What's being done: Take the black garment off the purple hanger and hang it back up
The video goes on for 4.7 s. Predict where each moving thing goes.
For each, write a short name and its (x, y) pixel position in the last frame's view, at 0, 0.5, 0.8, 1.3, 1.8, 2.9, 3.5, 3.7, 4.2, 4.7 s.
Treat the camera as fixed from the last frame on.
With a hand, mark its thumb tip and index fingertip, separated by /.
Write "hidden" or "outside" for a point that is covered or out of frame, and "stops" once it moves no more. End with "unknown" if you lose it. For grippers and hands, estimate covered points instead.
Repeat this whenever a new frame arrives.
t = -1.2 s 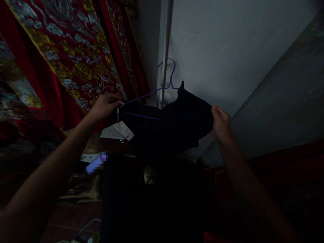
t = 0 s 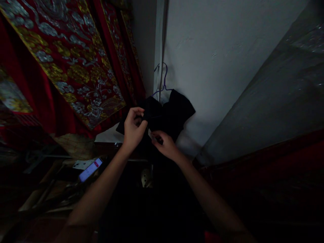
black garment: (156, 135) (152, 138) (153, 143) (154, 142) (154, 144) (153, 144) (156, 142) (158, 141) (160, 138) (154, 131)
left hand: (146, 121)/(144, 112) (147, 129)/(144, 123) (139, 157)/(138, 151) (156, 162)/(152, 153) (152, 165)/(153, 171) (145, 160)/(145, 162) (157, 162)/(158, 164) (156, 159)/(155, 162) (166, 111)/(167, 112) (109, 116)/(109, 120)
right hand: (153, 140)/(150, 135) (142, 146)/(142, 144) (146, 160)/(141, 149) (158, 143)/(157, 141) (164, 141)/(172, 132) (158, 161)/(160, 166) (160, 140)/(159, 146) (168, 104)/(166, 112) (168, 109)/(167, 117) (155, 138)/(156, 144)

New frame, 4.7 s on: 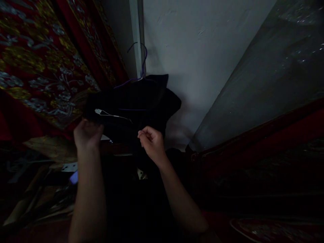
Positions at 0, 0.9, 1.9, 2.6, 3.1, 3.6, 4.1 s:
black garment: (141, 125) (148, 131) (141, 146) (145, 166) (145, 166) (144, 148) (146, 144)
right hand: (141, 132)/(143, 139) (144, 145)/(144, 151) (150, 143)/(150, 151) (151, 141)/(141, 148) (146, 141)/(149, 145) (156, 106)/(157, 110) (162, 105)/(165, 113)

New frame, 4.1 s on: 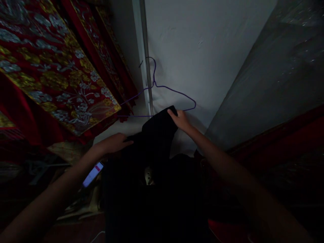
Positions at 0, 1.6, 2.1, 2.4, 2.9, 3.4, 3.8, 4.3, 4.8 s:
black garment: (152, 148) (154, 144) (162, 144) (163, 141) (159, 132) (139, 165) (131, 170) (147, 135) (151, 139)
purple wire hanger: (155, 96) (155, 96) (150, 94) (149, 93) (157, 76) (127, 131) (119, 133) (137, 94) (147, 93)
left hand: (136, 142)/(126, 148) (118, 102)/(124, 100) (132, 99)/(133, 97) (126, 100)/(124, 94) (120, 96)/(122, 88) (138, 147)/(144, 145) (108, 133)/(111, 135) (145, 134)/(149, 119) (148, 140)/(147, 139)
right hand: (166, 110)/(170, 118) (191, 108)/(190, 98) unknown

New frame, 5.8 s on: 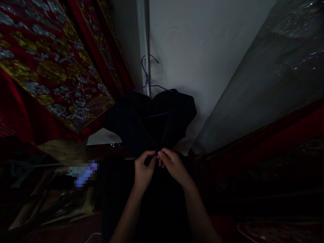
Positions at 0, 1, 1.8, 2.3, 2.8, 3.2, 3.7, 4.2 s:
black garment: (153, 142) (150, 138) (150, 139) (138, 132) (146, 148) (148, 167) (147, 171) (154, 150)
left hand: (156, 156)/(157, 153) (154, 145)/(156, 142) (150, 108)/(151, 113) (85, 109)/(90, 113) unknown
right hand: (158, 153)/(158, 160) (156, 103)/(154, 109) (152, 108)/(153, 115) (152, 136)/(153, 141) (157, 147)/(158, 152) (147, 157)/(146, 152) (145, 158)/(141, 154) (161, 107)/(158, 104)

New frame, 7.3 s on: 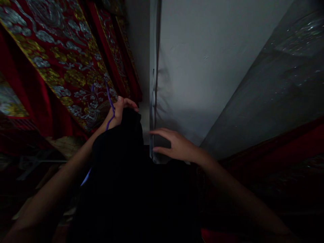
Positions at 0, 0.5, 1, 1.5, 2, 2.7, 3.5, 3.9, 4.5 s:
black garment: (119, 175) (115, 181) (149, 143) (150, 141) (147, 144) (157, 145) (154, 144) (154, 144) (156, 141)
purple wire hanger: (112, 118) (126, 128) (168, 100) (157, 100) stops
left hand: (122, 94)/(138, 108) (143, 100)/(163, 115) unknown
right hand: (154, 152)/(149, 136) (152, 152)/(159, 125) (188, 124)/(192, 103) (170, 127)/(178, 104) (153, 143)/(156, 152) (162, 156)/(164, 167) (153, 160)/(155, 171) (159, 154)/(159, 164) (166, 100)/(168, 106)

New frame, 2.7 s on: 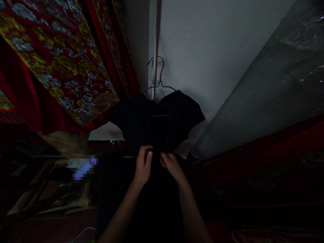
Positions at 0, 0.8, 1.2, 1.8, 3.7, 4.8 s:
black garment: (154, 140) (152, 140) (151, 139) (154, 136) (148, 156) (163, 173)
left hand: (150, 151)/(151, 151) (148, 152)/(148, 163) (151, 154)/(150, 164) (159, 153)/(159, 164) (125, 136)/(127, 143) (151, 173)/(147, 174)
right hand: (159, 151)/(161, 162) (151, 156)/(152, 166) (156, 149)/(157, 159) (165, 94)/(166, 100) (160, 148)/(160, 157) (169, 147)/(166, 149)

